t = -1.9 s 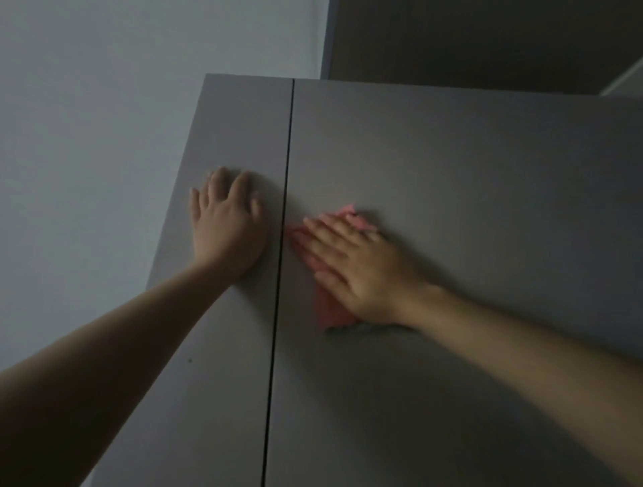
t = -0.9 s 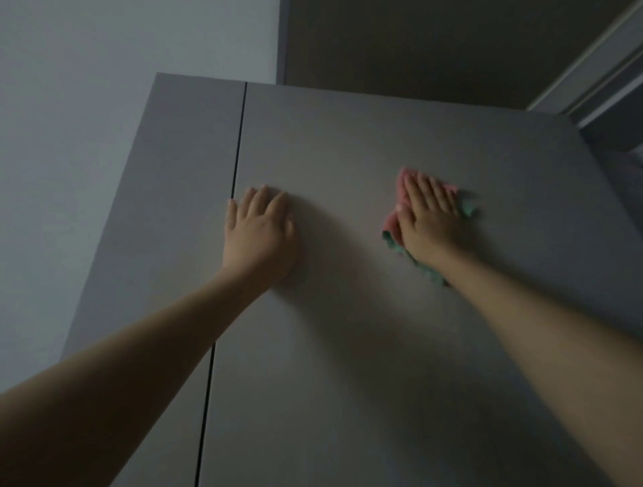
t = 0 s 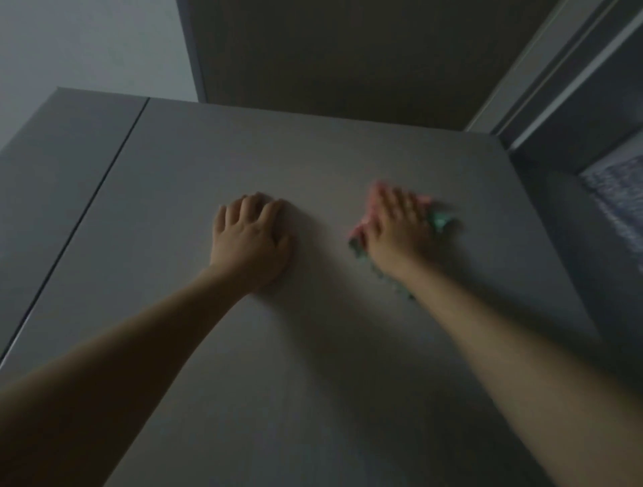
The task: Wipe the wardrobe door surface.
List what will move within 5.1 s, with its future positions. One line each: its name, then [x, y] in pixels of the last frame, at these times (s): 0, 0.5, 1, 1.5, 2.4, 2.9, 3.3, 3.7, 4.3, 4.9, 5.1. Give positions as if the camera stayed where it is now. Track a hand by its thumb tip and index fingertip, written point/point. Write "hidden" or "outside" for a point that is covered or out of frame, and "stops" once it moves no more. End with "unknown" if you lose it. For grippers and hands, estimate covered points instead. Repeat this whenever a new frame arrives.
pink and green cleaning cloth: [397, 234] [403, 278] [420, 309] [504, 300] [531, 318] [522, 300] [493, 335] [453, 344] [372, 298] [318, 427] [360, 370]
left hand: [292, 234]/[279, 198] [303, 231]/[277, 195] [332, 237]/[301, 202] [387, 267]/[361, 229] [385, 275]/[361, 231] [385, 273]/[362, 231] [341, 293]/[318, 257] [304, 296]/[295, 263] [223, 281]/[225, 255] [222, 289]/[225, 249] [221, 286]/[225, 249]
right hand: [365, 215]/[376, 186] [376, 272]/[372, 236] [390, 302]/[378, 266] [469, 279]/[464, 249] [487, 301]/[486, 263] [484, 276]/[488, 242] [451, 321]/[446, 279] [415, 343]/[404, 294] [330, 284]/[344, 244] [280, 440]/[267, 376] [310, 368]/[311, 318]

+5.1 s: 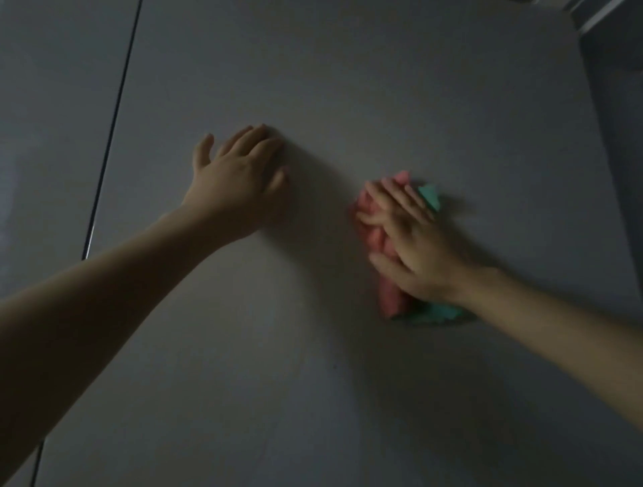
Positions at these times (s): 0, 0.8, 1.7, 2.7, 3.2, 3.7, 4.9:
pink and green cleaning cloth: [410, 251] [399, 233] [306, 207] [139, 260] [66, 283] [86, 261] outside
left hand: [285, 168]/[276, 135] [250, 192]/[245, 156] [172, 213]/[168, 174] outside outside outside outside
right hand: [365, 249]/[362, 207] [358, 222]/[346, 190] [267, 204]/[274, 167] [96, 256]/[107, 208] [29, 295]/[14, 245] [52, 264]/[46, 215] outside

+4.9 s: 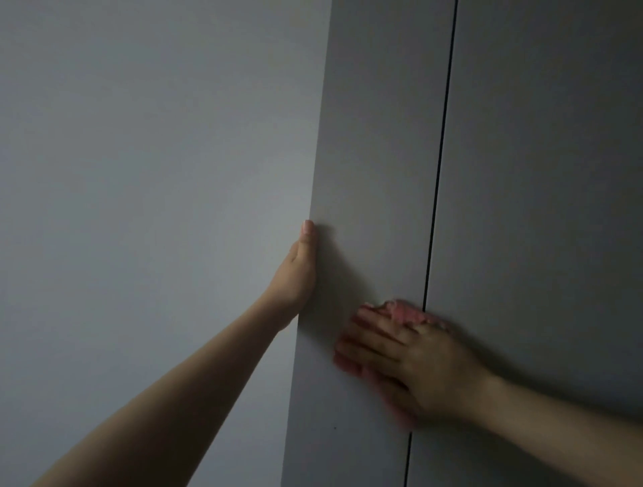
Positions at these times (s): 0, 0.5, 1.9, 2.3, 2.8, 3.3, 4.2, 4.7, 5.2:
pink and green cleaning cloth: [398, 357] [437, 311] [516, 216] [442, 329] [501, 306] outside outside outside outside
left hand: [305, 221]/[313, 230] [302, 225]/[315, 241] [335, 234]/[321, 243] [333, 236]/[317, 246] [351, 251]/[331, 209] [407, 258]/[385, 218] [614, 243]/[585, 193] outside outside
right hand: [371, 366]/[339, 334] [405, 312]/[387, 269] [477, 214]/[477, 169] [413, 327]/[395, 284] [467, 304]/[457, 260] [623, 249]/outside outside outside outside

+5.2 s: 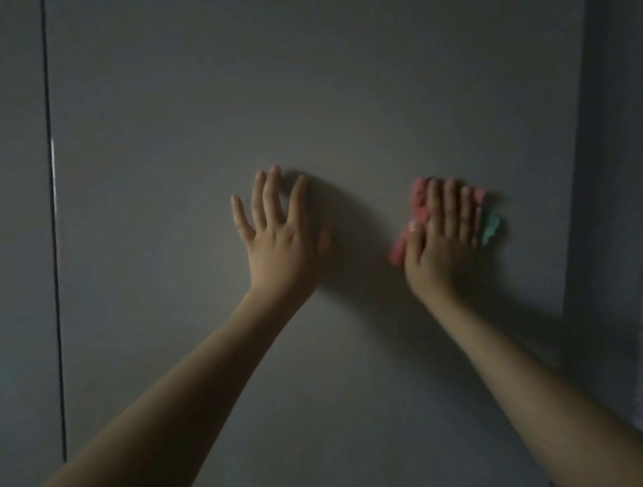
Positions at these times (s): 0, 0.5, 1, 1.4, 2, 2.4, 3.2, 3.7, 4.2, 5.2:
pink and green cleaning cloth: [444, 224] [455, 302] [458, 359] [482, 333] [352, 382] [303, 340] [209, 315] [115, 324] [77, 376] [222, 444]
left hand: [326, 223]/[296, 178] [373, 261]/[351, 218] [374, 264]/[352, 218] [357, 279]/[339, 228] [289, 307]/[263, 264] [218, 326]/[186, 285] [28, 383]/outside outside outside [117, 441]/[90, 387]
right hand: [417, 219]/[439, 183] [428, 293]/[439, 257] [431, 349]/[434, 310] [468, 311]/[492, 289] [325, 377]/[322, 336] [273, 334]/[277, 295] [181, 305]/[208, 266] [80, 317]/[101, 272] [44, 374]/[57, 325] [190, 440]/[202, 393]

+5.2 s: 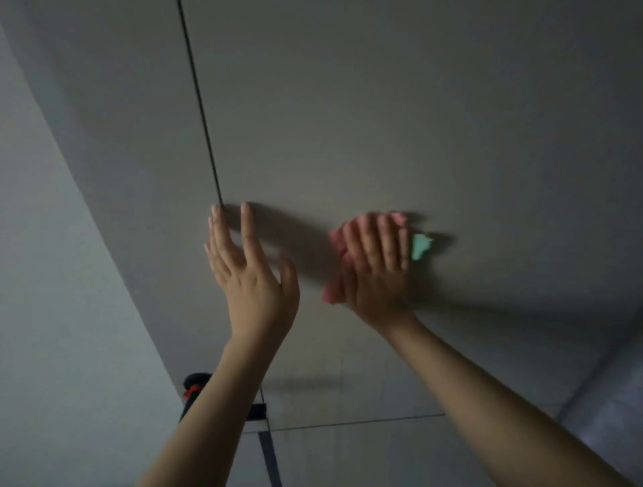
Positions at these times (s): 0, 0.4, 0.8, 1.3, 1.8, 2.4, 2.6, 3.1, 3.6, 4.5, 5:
pink and green cleaning cloth: [375, 257] [507, 233] [604, 225] [600, 282] [596, 284] [530, 274] [497, 247] [387, 278] [264, 210] [214, 247] [286, 352]
left hand: [281, 252]/[244, 206] [389, 248]/[355, 205] [508, 239]/[487, 193] [518, 241]/[500, 192] [524, 243]/[506, 195] [442, 267]/[417, 225] [412, 273]/[386, 233] [333, 298]/[307, 256] [213, 321]/[181, 279] [189, 349]/[164, 320] [223, 400]/[220, 373]
right hand: [342, 254]/[346, 215] [480, 224]/[505, 191] [596, 212]/[628, 187] [597, 261]/[619, 242] [588, 262]/[612, 243] [503, 268]/[502, 235] [465, 246]/[474, 210] [361, 278]/[357, 242] [237, 211]/[225, 167] [175, 245]/[149, 203] [269, 358]/[243, 342]

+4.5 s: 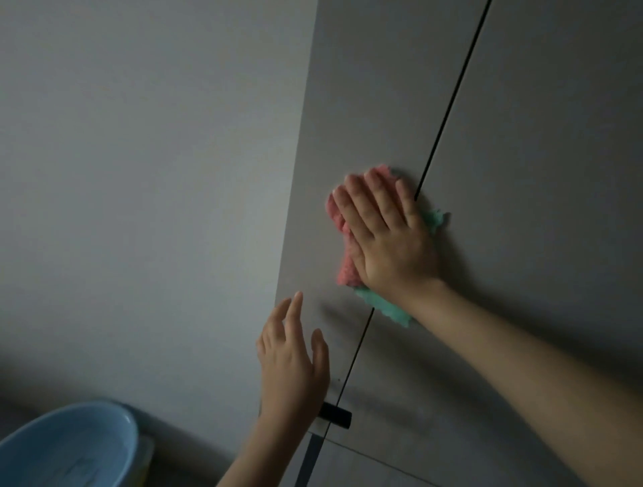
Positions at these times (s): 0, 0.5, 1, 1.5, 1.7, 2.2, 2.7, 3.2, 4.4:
pink and green cleaning cloth: [382, 243] [386, 371] [411, 377] [446, 363] [386, 350] [400, 390] [359, 426] [348, 413] [484, 434]
left hand: [318, 330]/[299, 293] [316, 391]/[315, 363] [326, 393]/[324, 364] [326, 401]/[324, 376] [329, 403]/[321, 359] [324, 403]/[315, 361] [319, 404]/[310, 367] [317, 406]/[310, 367] [323, 407]/[313, 373]
right hand: [346, 228]/[341, 182] [365, 369]/[348, 342] [386, 358]/[389, 326] [421, 348]/[439, 312] [360, 352]/[360, 305] [374, 384]/[365, 355] [337, 416]/[332, 395] [328, 402]/[332, 378] [466, 412]/[494, 389]

